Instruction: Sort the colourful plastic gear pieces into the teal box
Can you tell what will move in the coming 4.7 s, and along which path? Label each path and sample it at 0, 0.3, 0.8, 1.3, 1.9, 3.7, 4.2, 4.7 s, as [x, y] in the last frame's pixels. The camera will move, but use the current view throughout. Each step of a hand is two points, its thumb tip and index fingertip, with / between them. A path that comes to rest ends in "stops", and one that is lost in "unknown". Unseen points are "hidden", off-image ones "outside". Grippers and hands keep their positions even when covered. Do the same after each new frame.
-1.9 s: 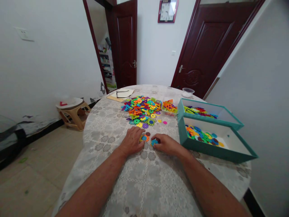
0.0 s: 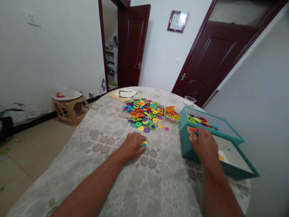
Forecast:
bunch of small yellow discs: [144, 144] [142, 143] [145, 144] [192, 127] hidden hidden hidden hidden
left hand: [144, 149]/[146, 142] [142, 147]/[143, 143] [146, 147]/[145, 143] [147, 144]/[143, 144] [137, 133]/[138, 131] [138, 114]/[135, 116] unknown
right hand: [195, 133]/[195, 132] [184, 132]/[181, 128] [148, 146]/[146, 146] [193, 128]/[191, 126] [145, 155]/[141, 146] [145, 154]/[141, 144] [147, 148]/[150, 144] [163, 138]/[163, 139]

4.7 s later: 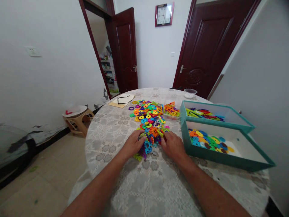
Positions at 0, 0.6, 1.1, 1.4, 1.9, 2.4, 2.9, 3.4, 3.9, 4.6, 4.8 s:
bunch of green, blue and purple triangle pieces: hidden hidden hidden [167, 139] [161, 147] [154, 154] [153, 151] [148, 151] [136, 146] [157, 118] [168, 103]
lime green triangle piece: [138, 157] [138, 157] [138, 157] [138, 157] [138, 157] [138, 157] [138, 157] [138, 157] [138, 157] [138, 157] [151, 154]
left hand: [145, 137]/[146, 132] [137, 144]/[144, 137] [139, 147]/[143, 140] [142, 150]/[145, 140] [144, 152]/[147, 142] [132, 141]/[138, 137] [132, 153]/[137, 149] [132, 150]/[135, 148] [132, 143]/[132, 142] [128, 143]/[133, 139] [135, 155]/[137, 148]
right hand: [163, 138]/[164, 139] [167, 133]/[166, 133] [159, 146]/[160, 145] [163, 140]/[163, 138] [159, 151]/[155, 147] [152, 157]/[150, 151] [151, 154]/[152, 151] [146, 152]/[149, 148] [135, 147]/[137, 142] [155, 121]/[156, 118] [167, 107]/[169, 102]

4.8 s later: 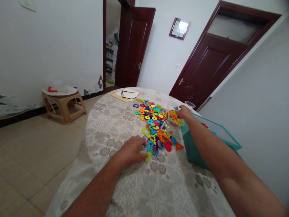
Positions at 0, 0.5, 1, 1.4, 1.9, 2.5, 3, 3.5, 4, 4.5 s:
lime green triangle piece: [149, 156] [146, 154] [145, 149] [143, 144] [142, 140] [142, 140] [142, 142] [141, 136] [140, 135] [148, 140]
bunch of purple and blue triangle pieces: hidden hidden hidden [169, 148] [167, 147] [150, 146] [149, 146] [162, 143] [160, 142] [153, 145]
left hand: [143, 154]/[145, 147] [143, 157]/[143, 152] [139, 151]/[147, 147] [139, 144]/[147, 139] [138, 140]/[140, 141] [141, 143]/[141, 144] [143, 145]/[141, 146] [143, 139]/[142, 136] [143, 138]/[144, 132] [152, 144]/[155, 138]
right hand: [176, 113]/[178, 109] [163, 137]/[156, 133] [168, 150]/[163, 149] [168, 153]/[169, 153] [170, 152]/[173, 154] [150, 149]/[153, 150] [149, 151]/[148, 146] [159, 139]/[158, 138] [160, 139]/[158, 138] [148, 150]/[148, 142]

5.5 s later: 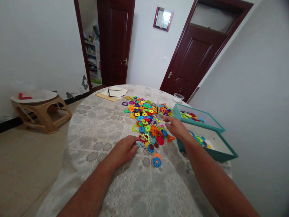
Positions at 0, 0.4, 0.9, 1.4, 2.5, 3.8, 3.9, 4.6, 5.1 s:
bunch of orange and purple triangle pieces: hidden [161, 132] [148, 144] [164, 133] [146, 147] hidden hidden hidden hidden
bunch of red and purple plastic pieces: hidden hidden hidden hidden hidden [166, 139] [167, 137] [154, 140] [161, 126]
left hand: [137, 147]/[139, 143] [137, 146]/[139, 143] [143, 151]/[145, 144] [134, 138]/[136, 136] [141, 151]/[145, 146] [143, 141]/[142, 144] [143, 139]/[141, 143] [150, 138]/[147, 145] [141, 132]/[138, 139]
right hand: [166, 124]/[163, 121] [160, 135]/[159, 133] [147, 147]/[149, 146] [159, 134]/[158, 135] [147, 152]/[145, 149] [164, 141]/[164, 143] [165, 138]/[166, 140] [156, 141]/[156, 139] [159, 129]/[158, 126]

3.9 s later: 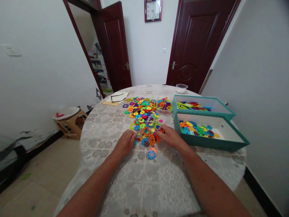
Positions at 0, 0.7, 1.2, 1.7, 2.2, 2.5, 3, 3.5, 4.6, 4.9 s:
large red gear: [156, 135] [156, 135] [156, 135] [156, 135] [156, 135] [157, 134] [158, 130] [146, 140] [183, 116] [190, 127]
bunch of red and purple plastic pieces: [161, 131] [145, 135] [153, 121] [157, 104] hidden hidden hidden hidden hidden hidden
left hand: [136, 135]/[136, 139] [140, 133]/[140, 140] [134, 129]/[133, 136] [135, 131]/[135, 136] [137, 134]/[137, 136] [142, 142]/[143, 137] [144, 145]/[143, 142] [143, 138]/[142, 143] [149, 152]/[150, 147] [151, 157]/[152, 150]
right hand: [158, 132]/[160, 134] [147, 135]/[148, 134] [151, 124]/[151, 122] [160, 106]/[159, 103] [159, 134]/[155, 130] [159, 137]/[154, 132] [157, 132]/[158, 135] [143, 142]/[145, 144] [182, 117]/[183, 120] [193, 118]/[193, 117]

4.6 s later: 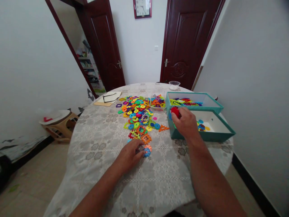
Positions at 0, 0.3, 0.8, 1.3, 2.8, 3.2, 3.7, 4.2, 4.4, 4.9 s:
large blue gear: [146, 152] [145, 151] [145, 150] [146, 149] [128, 137] [130, 137] hidden hidden hidden hidden
large red gear: [175, 112] [183, 123] stops
left hand: [144, 150]/[144, 146] [146, 155]/[147, 148] [145, 154]/[147, 148] [145, 154]/[147, 148] [129, 137]/[131, 140] [129, 137]/[131, 141] [129, 136]/[132, 142] [131, 136]/[131, 142] [132, 137]/[131, 140] [132, 139]/[131, 140]
right hand: [173, 113]/[175, 117] [184, 113]/[184, 112] [155, 133]/[152, 133] [159, 132]/[158, 129] [142, 128]/[139, 124] [132, 140]/[128, 135] [148, 124]/[145, 124] [174, 112]/[170, 110] [152, 124]/[148, 124] [149, 137]/[145, 134]

